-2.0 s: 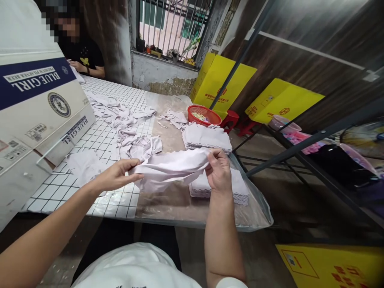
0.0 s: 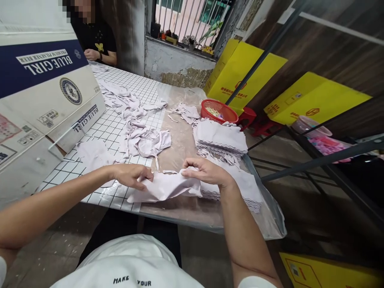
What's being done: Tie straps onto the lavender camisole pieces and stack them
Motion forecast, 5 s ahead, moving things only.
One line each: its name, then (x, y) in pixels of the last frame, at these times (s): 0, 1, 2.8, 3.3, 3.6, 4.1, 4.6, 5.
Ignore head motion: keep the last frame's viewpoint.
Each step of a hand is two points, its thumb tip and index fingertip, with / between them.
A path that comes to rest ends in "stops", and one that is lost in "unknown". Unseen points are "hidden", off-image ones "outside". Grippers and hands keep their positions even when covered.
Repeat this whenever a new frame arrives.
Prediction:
lavender camisole piece: (166, 186) (164, 184) (176, 171) (180, 177) (182, 178) (167, 171) (174, 183) (178, 181)
left hand: (150, 191)/(147, 188) (166, 179)/(170, 172) unknown
right hand: (181, 173)/(186, 175) (180, 172)/(181, 175) (208, 155)/(207, 157) (205, 157)/(205, 158) (207, 160)/(208, 161) (177, 163)/(181, 162) (175, 171)/(179, 172) (202, 162)/(205, 161)

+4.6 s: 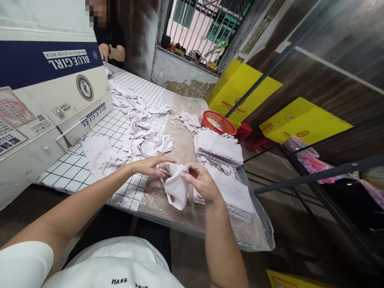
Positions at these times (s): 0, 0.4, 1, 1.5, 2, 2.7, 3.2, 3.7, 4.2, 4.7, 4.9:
lavender camisole piece: (176, 184) (180, 183) (167, 167) (149, 181) (151, 182) (157, 180) (174, 170) (187, 103) (148, 176) (144, 185) (145, 184)
left hand: (167, 175)/(175, 165) (168, 179)/(165, 179) (149, 154)/(142, 156) (127, 162)/(121, 161) (128, 164)/(123, 161) (130, 168)/(129, 167) (139, 143)/(133, 144) (157, 82)/(152, 81) (110, 178)/(112, 180) (171, 179)/(175, 178) (176, 178)/(179, 175)
right hand: (180, 173)/(182, 174) (205, 166)/(206, 166) (199, 158)/(198, 159) (182, 166)/(183, 166) (177, 167)/(180, 166) (186, 170)/(184, 166) (208, 160)/(210, 161) (224, 117)/(227, 118) (178, 201)/(174, 202) (176, 158)/(177, 159) (169, 152)/(173, 154)

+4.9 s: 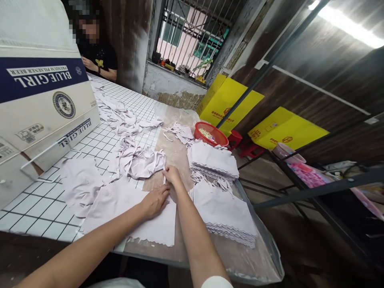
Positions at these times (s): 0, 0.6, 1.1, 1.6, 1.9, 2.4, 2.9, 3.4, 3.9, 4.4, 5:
left hand: (168, 201)/(172, 196) (165, 201)/(172, 189) (164, 200)/(171, 186) (162, 192)/(169, 190) (151, 203)/(152, 200) (152, 203)/(151, 203) (153, 203)/(151, 204) (153, 203)/(151, 205) (154, 204)/(152, 204) (154, 201)/(155, 194) (152, 207)/(156, 197)
right hand: (160, 169)/(164, 172) (166, 222)/(161, 215) (159, 210)/(165, 217) (169, 194)/(165, 195) (159, 193)/(158, 192) (153, 198)/(154, 199) (154, 199)/(157, 203) (157, 199)/(161, 205) (159, 175)/(158, 177) (158, 166)/(159, 174) (161, 173)/(160, 176)

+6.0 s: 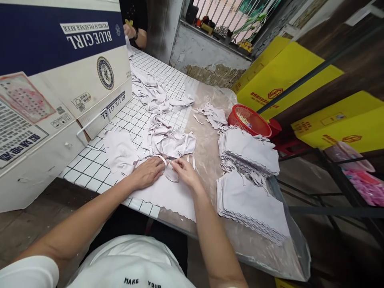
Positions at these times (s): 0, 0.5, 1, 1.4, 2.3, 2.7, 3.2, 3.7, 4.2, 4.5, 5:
left hand: (163, 172)/(168, 166) (163, 171)/(165, 171) (163, 172)/(168, 170) (163, 172)/(168, 169) (157, 176)/(153, 170) (157, 176)/(156, 172) (158, 173)/(159, 173) (160, 171)/(157, 174) stops
right hand: (168, 162)/(170, 168) (157, 159)/(165, 166) (171, 188)/(172, 194) (182, 193)/(175, 196) (159, 165)/(159, 165) (159, 166)/(160, 165) (160, 169)/(162, 168) (160, 167)/(162, 167) (159, 170)/(157, 170) (158, 170)/(153, 166) (159, 171)/(159, 173)

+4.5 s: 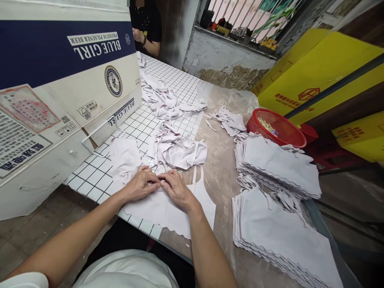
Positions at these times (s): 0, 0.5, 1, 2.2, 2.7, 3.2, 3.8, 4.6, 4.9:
lavender camisole piece: (165, 205) (165, 205) (164, 207) (163, 206) (163, 207) (168, 205) (166, 208) (289, 243) outside
left hand: (161, 184)/(160, 188) (160, 184)/(159, 188) (159, 188)/(155, 189) (157, 188)/(155, 189) (158, 187)/(156, 189) (142, 188)/(140, 185) (129, 203)/(120, 204) (230, 170)/(219, 157) (319, 167)/(308, 156)
right hand: (161, 183)/(155, 178) (162, 184)/(162, 186) (159, 184)/(160, 187) (160, 184)/(160, 187) (161, 186)/(162, 190) (198, 209)/(199, 208) (207, 235)/(211, 247) outside outside

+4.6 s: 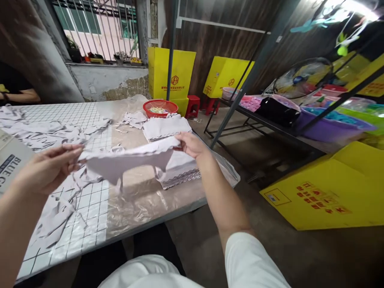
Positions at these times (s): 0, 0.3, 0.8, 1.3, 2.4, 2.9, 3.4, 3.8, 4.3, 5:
lavender camisole piece: (132, 161) (166, 118) (189, 151) (189, 157) (166, 162) stops
lavender camisole piece: (87, 174) (87, 174) (87, 174) (87, 174) (96, 162) (106, 189) (111, 191) (111, 191) (101, 190) (58, 167)
left hand: (83, 150)/(80, 148) (134, 122)/(130, 120) (166, 162)/(162, 160) (171, 174)/(166, 174) (113, 172)/(115, 166) (123, 210)/(123, 211) (86, 212)/(88, 215) (90, 205)/(92, 208) (104, 176)/(105, 179) outside
right hand: (171, 135)/(177, 137) (191, 115)/(197, 117) (206, 147)/(213, 148) (213, 161)/(216, 162) (181, 164)/(183, 157) (126, 194)/(130, 188) (147, 183)/(152, 190) (148, 184)/(152, 178) (108, 182)/(108, 180) (133, 160)/(140, 162)

